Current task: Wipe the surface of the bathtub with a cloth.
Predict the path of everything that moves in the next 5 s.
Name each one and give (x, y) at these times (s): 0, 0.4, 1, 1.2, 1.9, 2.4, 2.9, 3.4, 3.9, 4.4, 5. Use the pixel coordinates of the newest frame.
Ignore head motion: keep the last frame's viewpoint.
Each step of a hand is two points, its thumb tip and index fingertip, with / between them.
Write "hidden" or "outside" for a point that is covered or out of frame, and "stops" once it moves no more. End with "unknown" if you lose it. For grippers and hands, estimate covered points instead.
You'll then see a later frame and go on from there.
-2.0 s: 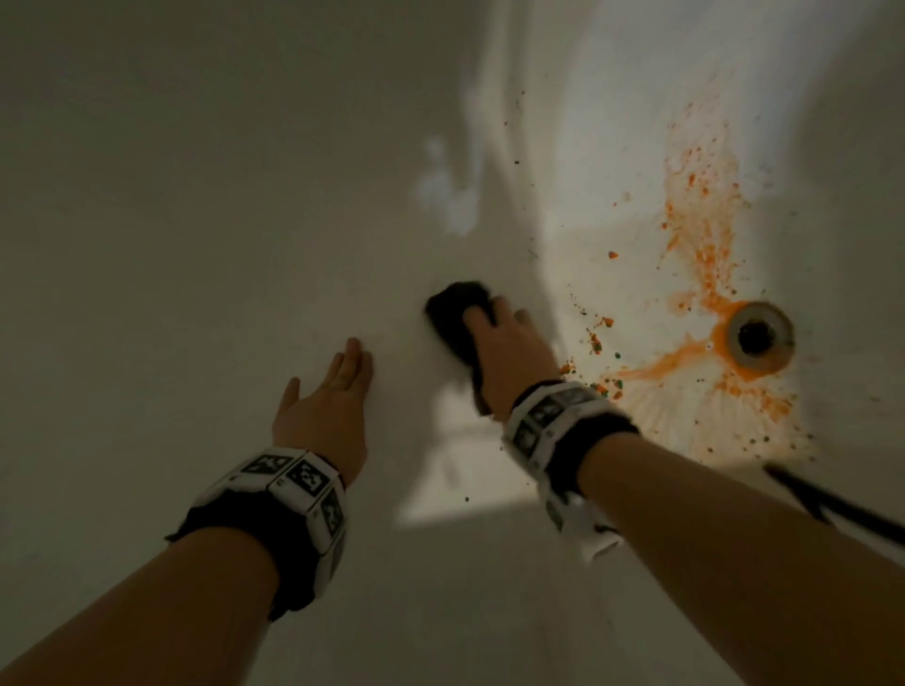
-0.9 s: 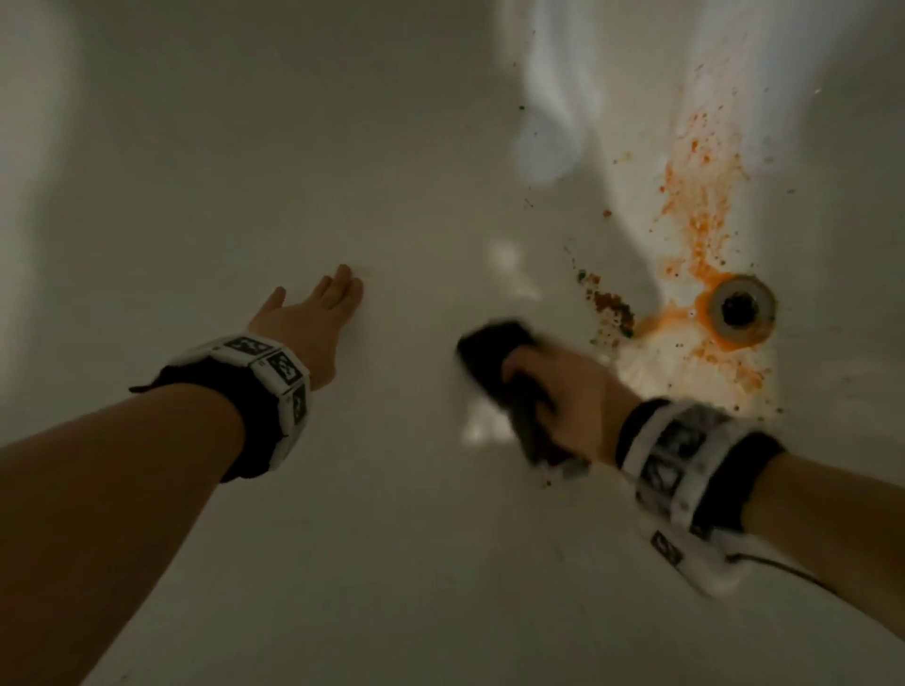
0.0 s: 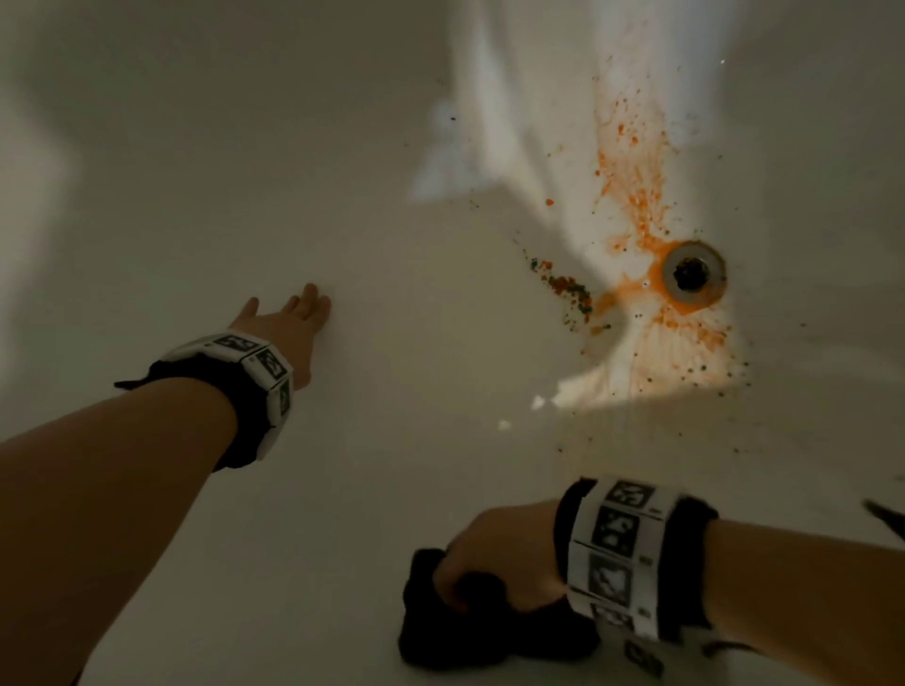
black cloth: (470, 625) (545, 363) (579, 440) (632, 324) (722, 328) (892, 434) (746, 419) (881, 240) (826, 296) hidden outside
left hand: (293, 369)/(323, 298) (297, 364)/(323, 295) (470, 395)/(457, 314) (459, 391)/(459, 314) (462, 391)/(460, 315) (462, 391)/(459, 314) (468, 392)/(459, 311) (464, 389)/(461, 310) (612, 326)/(585, 271) unknown
right hand: (503, 579)/(467, 590) (547, 374)/(536, 345) (600, 427)/(574, 412) (640, 338)/(629, 320) (729, 341)/(730, 313) (885, 424)/(880, 430) (775, 400)/(783, 386) (871, 279)/(900, 237) (849, 301)/(829, 268) unknown

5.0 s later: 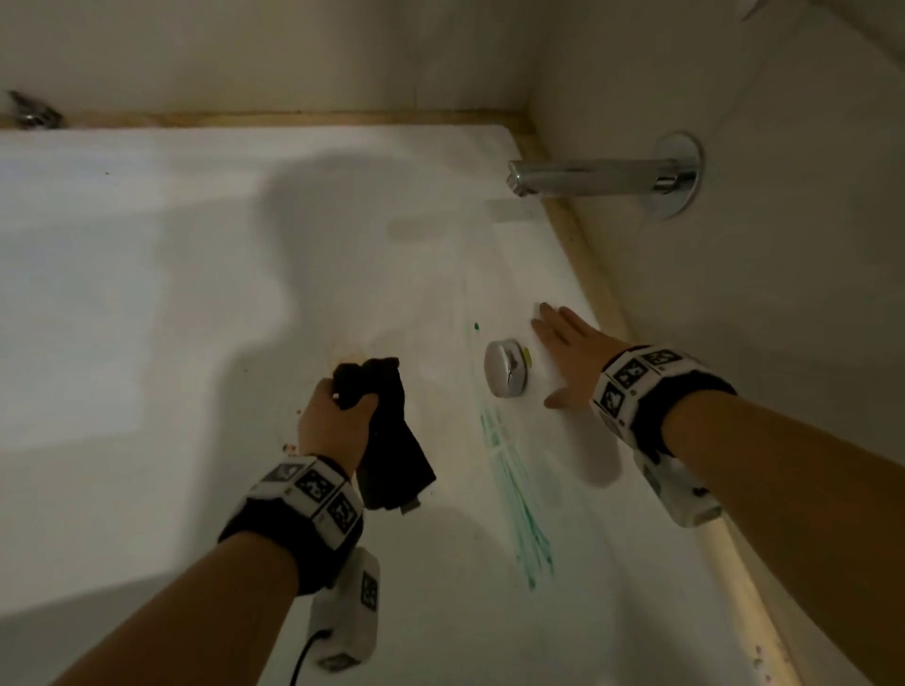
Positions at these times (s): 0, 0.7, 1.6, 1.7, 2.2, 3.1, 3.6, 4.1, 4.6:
black cloth: (385, 431) (422, 350) (474, 355) (477, 411) (470, 298) (456, 282) (472, 472) (507, 445) (478, 480)
left hand: (371, 389)/(346, 380) (419, 323)/(403, 306) (473, 326)/(478, 342) (481, 379)/(484, 387) (469, 286)/(460, 259) (458, 289)/(452, 250) (466, 440)/(462, 433) (516, 472)/(500, 418) (469, 463)/(463, 434)
right hand: (545, 404)/(536, 315) (502, 347)/(509, 279) (507, 350)/(511, 299) (505, 346)/(507, 293) (505, 341)/(509, 282) (509, 348)/(510, 292) (508, 344)/(508, 283) (539, 420)/(531, 344) (533, 416)/(526, 341)

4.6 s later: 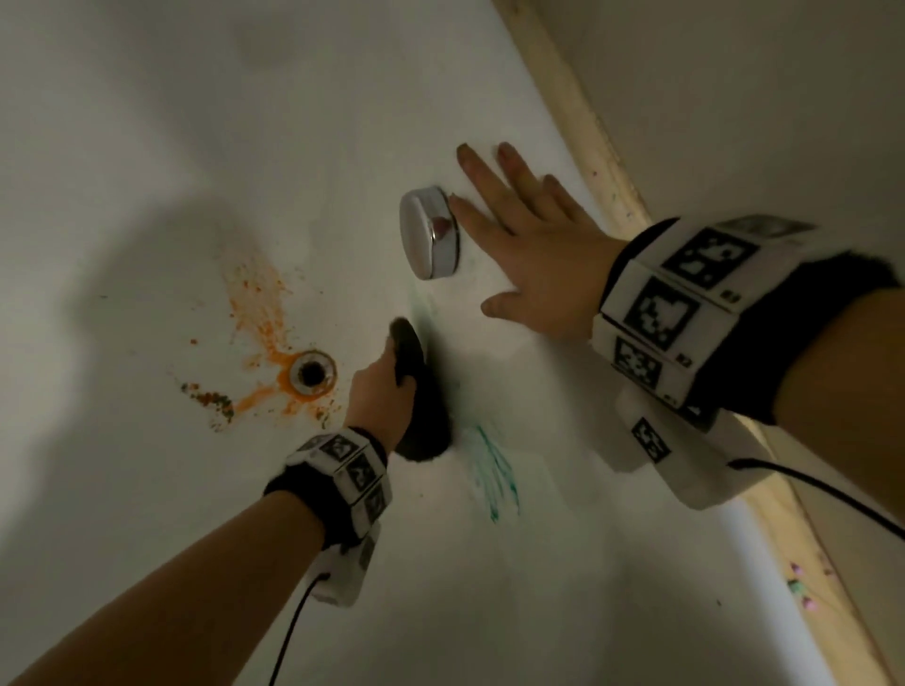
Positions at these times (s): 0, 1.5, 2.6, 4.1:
black cloth: (421, 396) (481, 507) (442, 446) (401, 269)
left hand: (405, 377)/(396, 341) (482, 505)/(462, 452) (439, 420)/(414, 388) (198, 476)/(215, 468)
right hand: (473, 300)/(451, 179) (535, 364)/(499, 268) (533, 372)/(489, 266) (362, 307)/(371, 295)

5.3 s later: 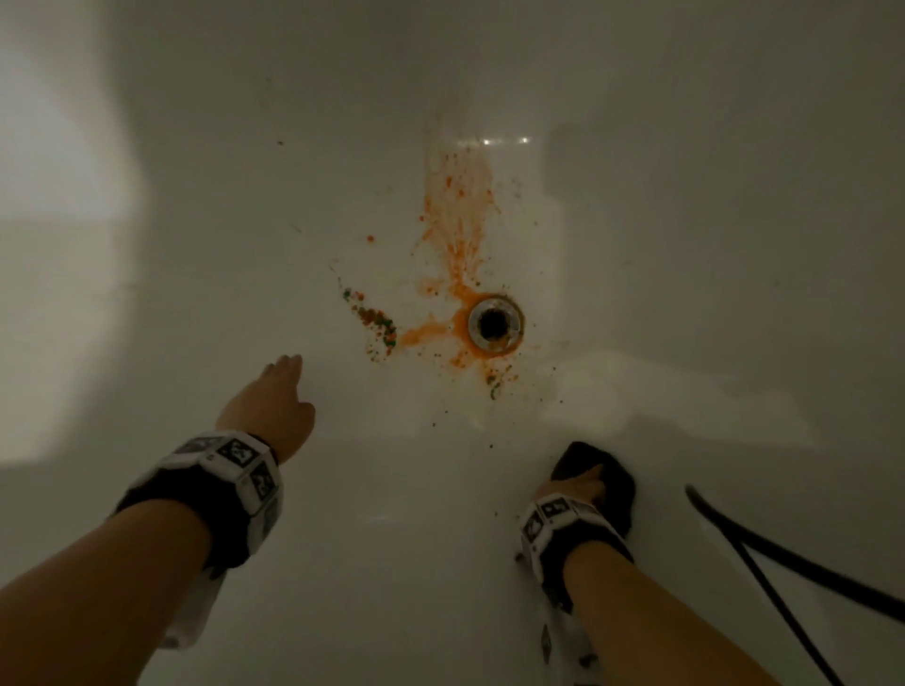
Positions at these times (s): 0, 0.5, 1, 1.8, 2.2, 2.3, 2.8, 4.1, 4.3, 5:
black cloth: (600, 484) (527, 352) (520, 436) (419, 465) (431, 368) (421, 342) outside (455, 272) (413, 202) (412, 239)
left hand: (306, 393)/(296, 344) (313, 377)/(301, 317) (299, 387)/(309, 327) (296, 386)/(309, 328) (291, 322)/(291, 279) (284, 318)/(277, 262) (260, 320)/(279, 262) stops
right hand: (570, 484)/(638, 472) (481, 357)/(530, 348) (444, 436)/(480, 442) (425, 519)/(383, 476) (438, 402)/(400, 361) (433, 369)/(409, 327) outside (472, 309)/(431, 277) (448, 237)/(427, 210) (412, 247)/(392, 226)

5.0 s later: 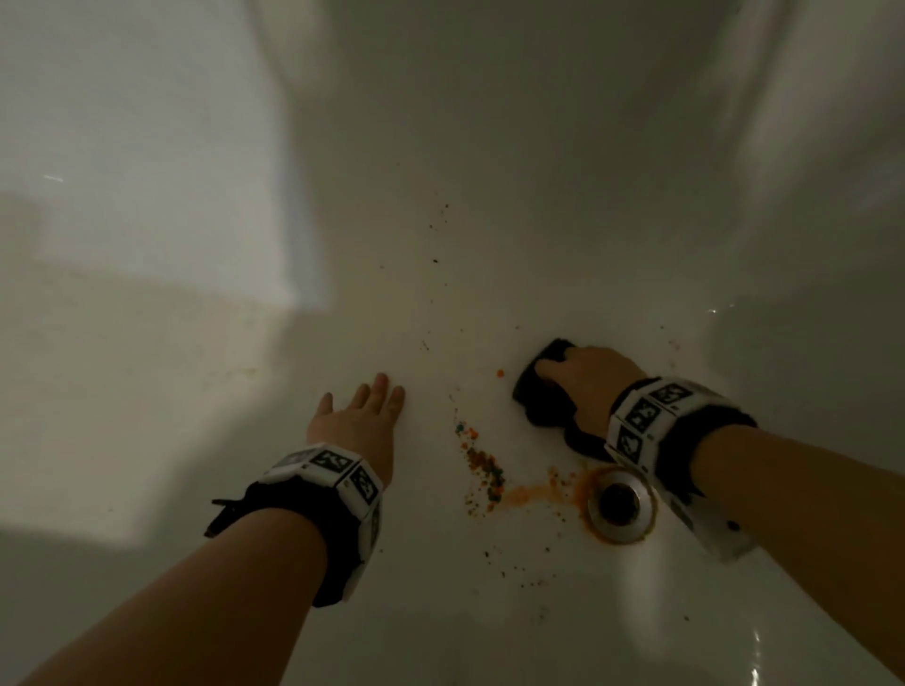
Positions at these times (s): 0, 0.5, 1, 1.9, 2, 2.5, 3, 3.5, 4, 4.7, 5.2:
black cloth: (550, 392) (390, 65) (458, 368) (472, 426) (481, 458) (539, 363) (714, 307) (671, 414) (661, 500) (473, 639) (531, 533)
right hand: (551, 403)/(529, 370) (374, 74)/(368, 108) (449, 390)/(437, 363) (513, 495)/(474, 457) (536, 545)/(497, 501) (532, 376)/(511, 338) (708, 359)/(707, 282) (672, 451)/(661, 383) (673, 509)/(687, 444) (494, 625)/(479, 571) (533, 547)/(511, 491)

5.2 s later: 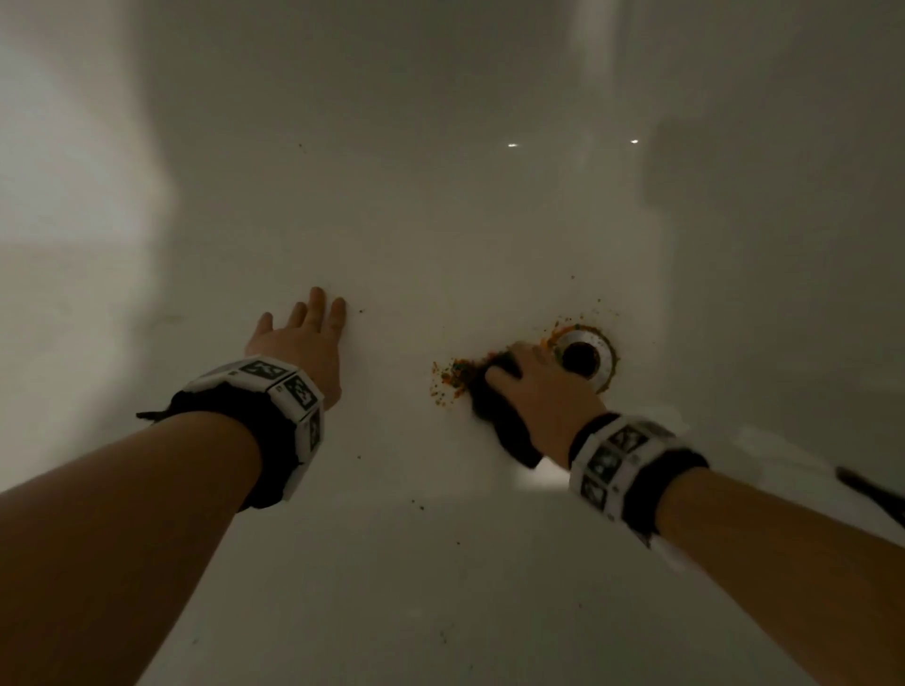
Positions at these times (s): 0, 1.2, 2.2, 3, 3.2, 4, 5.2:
black cloth: (499, 405) (396, 580) (448, 354) (619, 239) (571, 350) (444, 550) (427, 414)
left hand: (320, 374)/(338, 297) (316, 372)/(339, 298) (305, 362)/(342, 294) (310, 372)/(339, 298) (309, 366)/(339, 295) (312, 368)/(340, 296) (312, 373)/(338, 297)
right hand: (503, 417)/(473, 373) (416, 613)/(381, 580) (462, 349)/(477, 303) (618, 258)/(603, 203) (593, 398)/(574, 364) (466, 586)/(451, 558) (442, 422)/(429, 367)

